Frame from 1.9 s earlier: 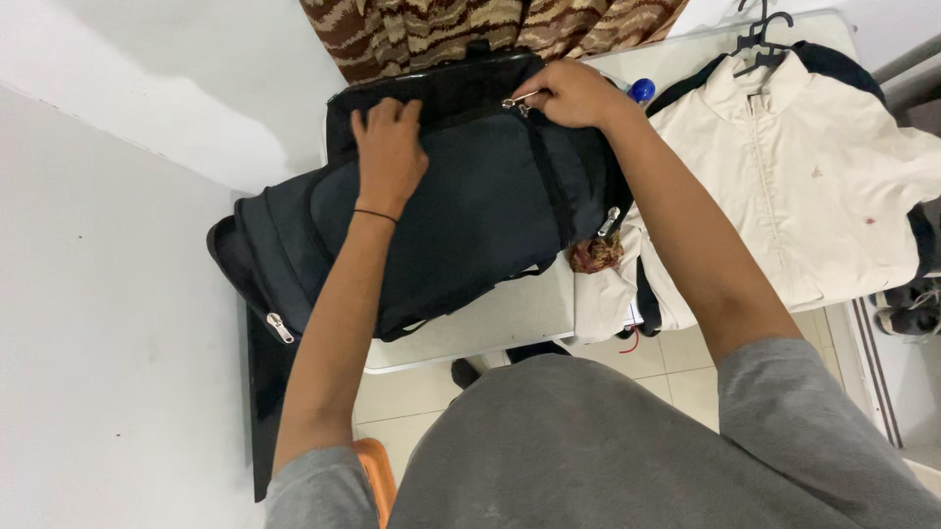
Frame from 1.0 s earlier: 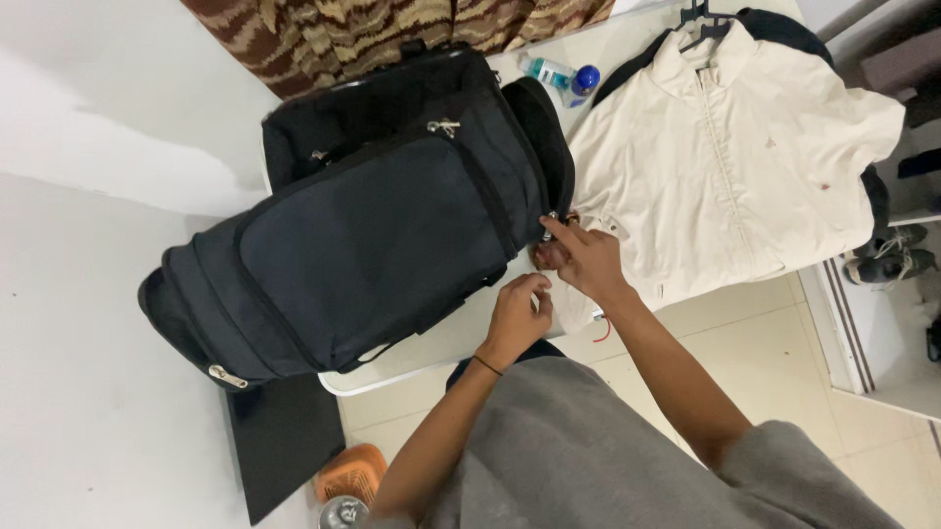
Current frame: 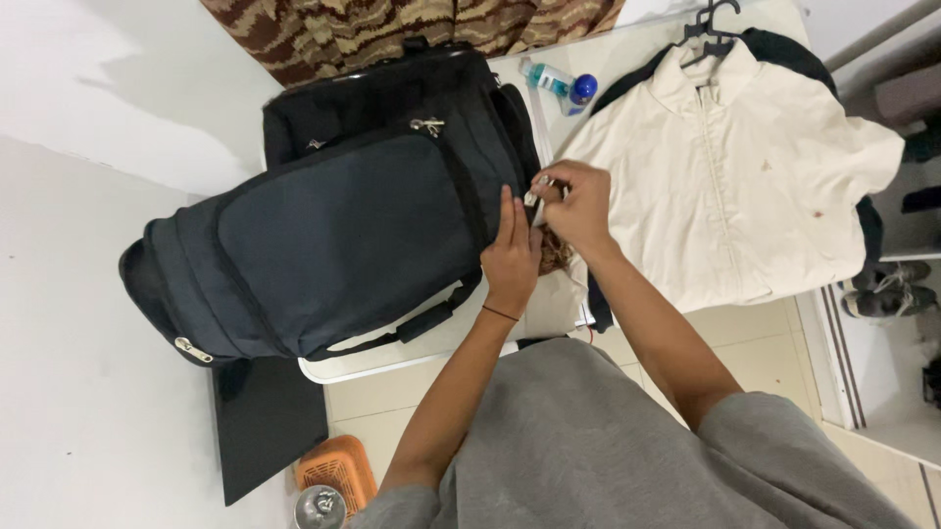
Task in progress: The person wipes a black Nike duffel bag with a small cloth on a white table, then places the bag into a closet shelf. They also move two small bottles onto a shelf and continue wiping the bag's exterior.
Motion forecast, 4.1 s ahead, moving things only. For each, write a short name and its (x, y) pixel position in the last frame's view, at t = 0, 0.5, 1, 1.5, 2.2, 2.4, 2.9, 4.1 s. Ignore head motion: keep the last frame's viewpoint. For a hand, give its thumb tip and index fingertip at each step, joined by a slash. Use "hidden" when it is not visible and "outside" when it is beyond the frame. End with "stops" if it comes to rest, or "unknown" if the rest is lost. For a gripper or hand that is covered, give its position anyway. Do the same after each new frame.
navy duffel bag: (341, 238) (331, 259) (344, 250) (350, 225) (356, 229) (363, 235) (359, 246) (320, 255)
left hand: (528, 227)/(517, 203) (534, 216)/(504, 225) (532, 208)/(513, 229) (529, 180)/(507, 187) (532, 216)/(497, 237) (541, 200)/(491, 207) (520, 202)/(500, 219) (240, 315)/(215, 328)
right hand: (541, 185)/(537, 179) (513, 200)/(510, 193) (521, 134)/(517, 133) (516, 154)/(513, 151) (504, 177)/(501, 175) (510, 195)/(507, 190) (500, 184)/(503, 182) (339, 199)/(369, 198)

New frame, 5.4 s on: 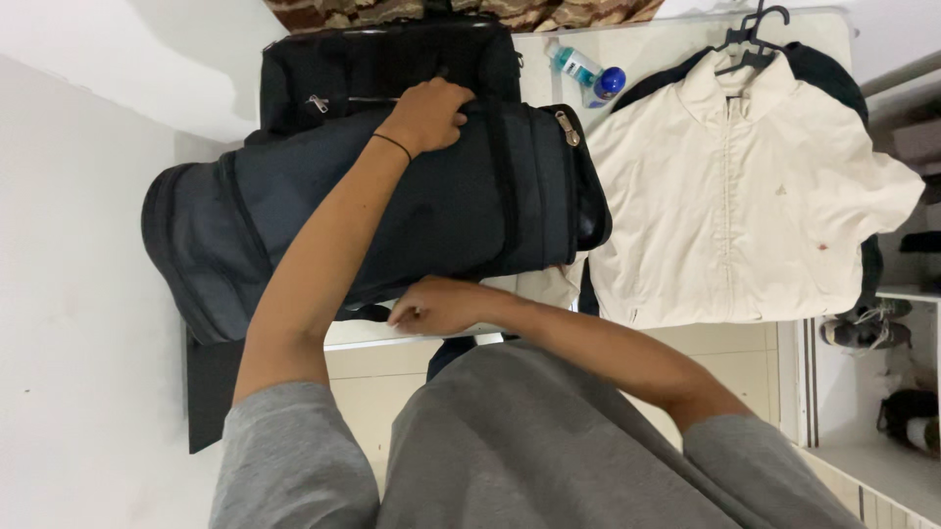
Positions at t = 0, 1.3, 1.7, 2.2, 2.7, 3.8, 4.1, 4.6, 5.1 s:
navy duffel bag: (382, 213) (356, 167) (360, 167) (365, 169) (361, 172) (363, 188) (366, 199) (370, 197) (381, 184)
left hand: (457, 119)/(469, 96) (529, 32)/(537, 35) (546, 101)/(562, 103) (559, 116)/(579, 107) (573, 126)/(568, 128) (140, 215)/(153, 250) (137, 232)/(159, 258) (451, 258)/(427, 218) (479, 228)/(465, 221)
right hand: (395, 325)/(395, 326) (571, 137)/(589, 138) (587, 123)/(607, 122) (583, 167)/(582, 166) (570, 177)/(565, 179) (547, 77)/(561, 102) (547, 50)/(559, 78) (588, 57)/(565, 81) (546, 192)/(545, 184)

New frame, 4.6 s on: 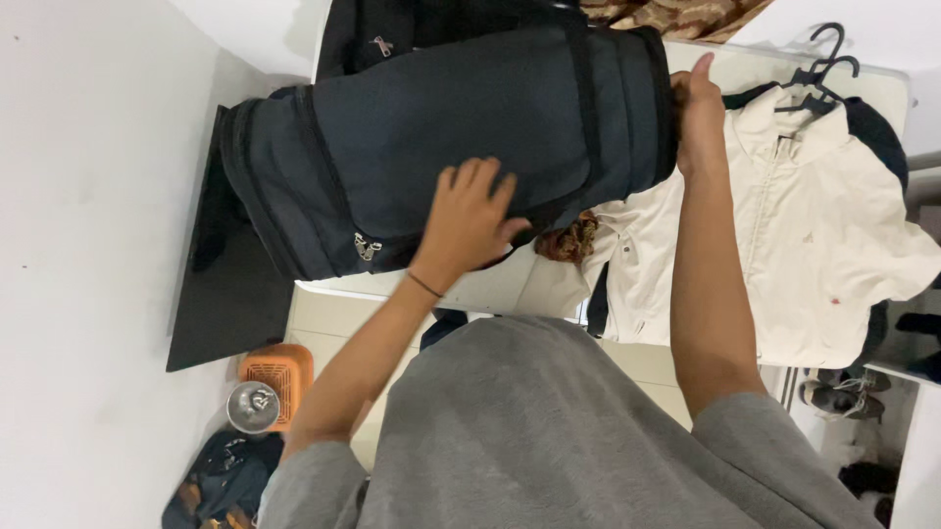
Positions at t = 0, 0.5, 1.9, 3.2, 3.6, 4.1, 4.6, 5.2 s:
navy duffel bag: (448, 150) (456, 142) (455, 162) outside outside outside outside outside
left hand: (520, 226)/(509, 181) (554, 204)/(542, 194) (267, 203)/(274, 237) (805, 382)/(771, 388) outside outside outside outside
right hand: (698, 64)/(665, 83) (604, 192)/(605, 184) (669, 163)/(660, 173) outside outside outside outside outside

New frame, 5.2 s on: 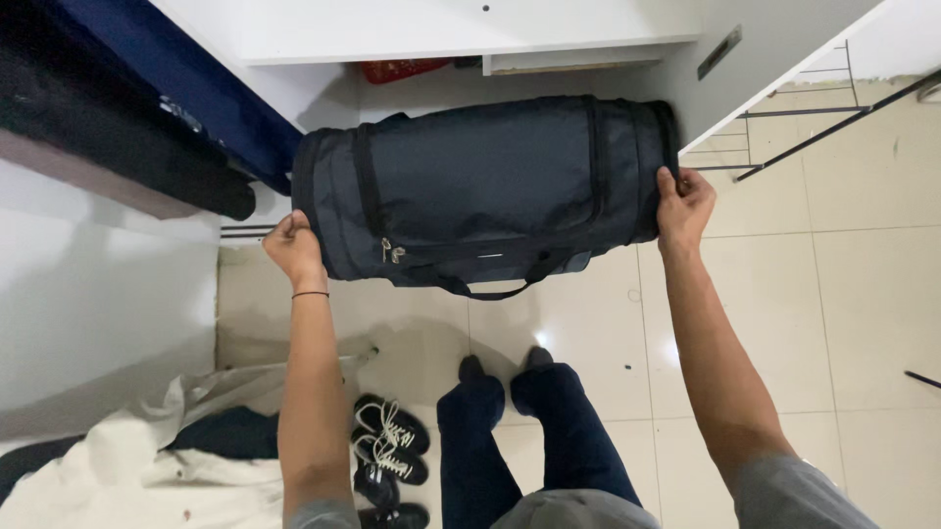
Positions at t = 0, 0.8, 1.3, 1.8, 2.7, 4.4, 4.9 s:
navy duffel bag: (485, 191) (504, 103) (514, 86) (525, 72) (529, 102) hidden (519, 79)
left hand: (299, 215)/(307, 223) (309, 51)/(313, 79) (333, 25)/(331, 46) (380, 43)/(362, 20) (484, 160)/(411, 134) outside (451, 146)/(379, 127)
right hand: (661, 173)/(662, 179) (731, 54)/(734, 69) unknown

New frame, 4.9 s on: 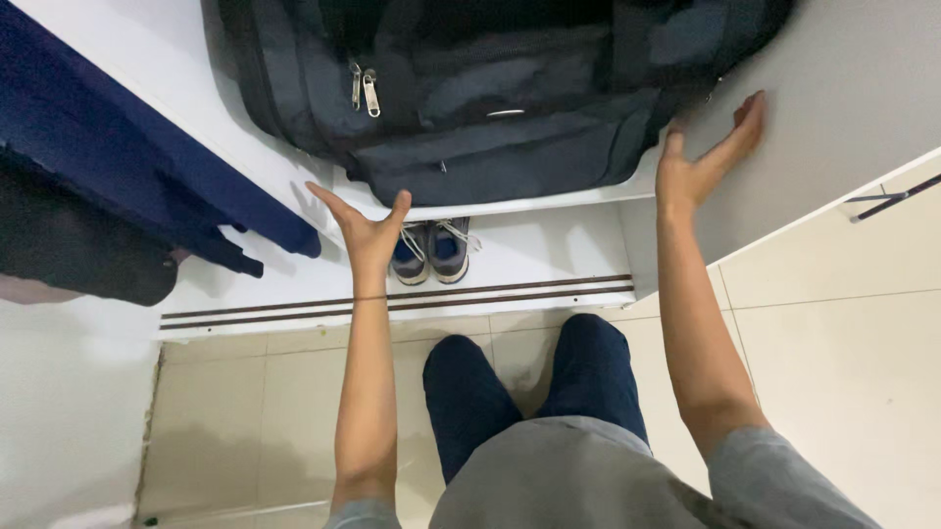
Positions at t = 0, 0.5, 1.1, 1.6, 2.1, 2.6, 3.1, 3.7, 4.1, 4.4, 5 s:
navy duffel bag: (493, 88) (498, 95) (477, 99) (460, 149) (353, 275) stops
left hand: (411, 192)/(306, 180) (402, 174)/(341, 152) (377, 189)/(368, 186) (368, 247)/(358, 238) (373, 489)/(338, 469) outside outside unknown
right hand: (664, 128)/(743, 91) (603, 169)/(635, 138) (579, 181)/(602, 154) (568, 245)/(586, 197) (523, 406)/(520, 391) outside outside unknown

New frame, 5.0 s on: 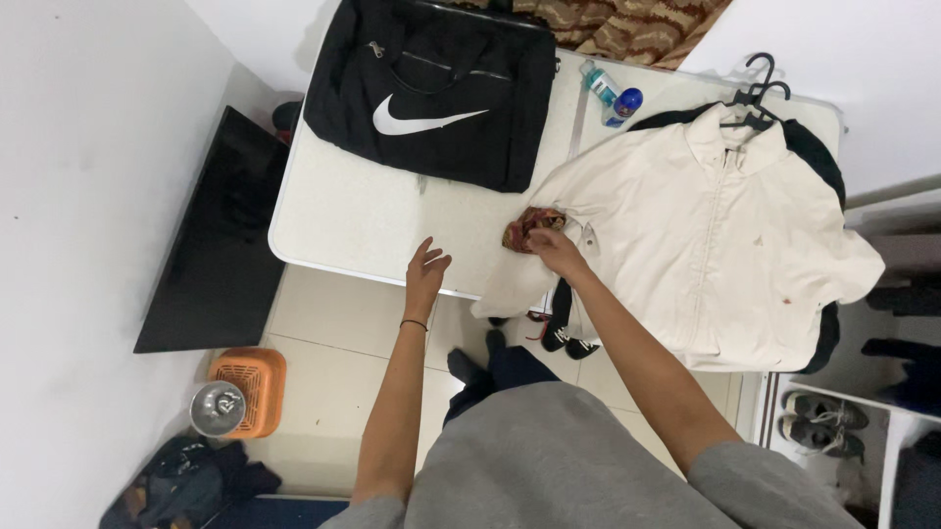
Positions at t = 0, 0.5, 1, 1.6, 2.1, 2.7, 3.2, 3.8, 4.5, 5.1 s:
blue-capped roll-on deodorant bottle: (623, 107) (623, 107) (610, 118) (532, 123) (551, 119) (716, 239) outside outside hidden hidden
left hand: (448, 259)/(432, 238) (486, 187)/(478, 165) (503, 159)/(496, 139) (526, 137)/(524, 111) (544, 131)/(550, 106) (716, 252)/(728, 241) outside outside unknown
right hand: (529, 241)/(529, 233) (579, 152)/(607, 131) (594, 115)/(624, 90) (524, 107)/(542, 76) (549, 126)/(563, 87) (722, 260)/(759, 234) outside outside unknown

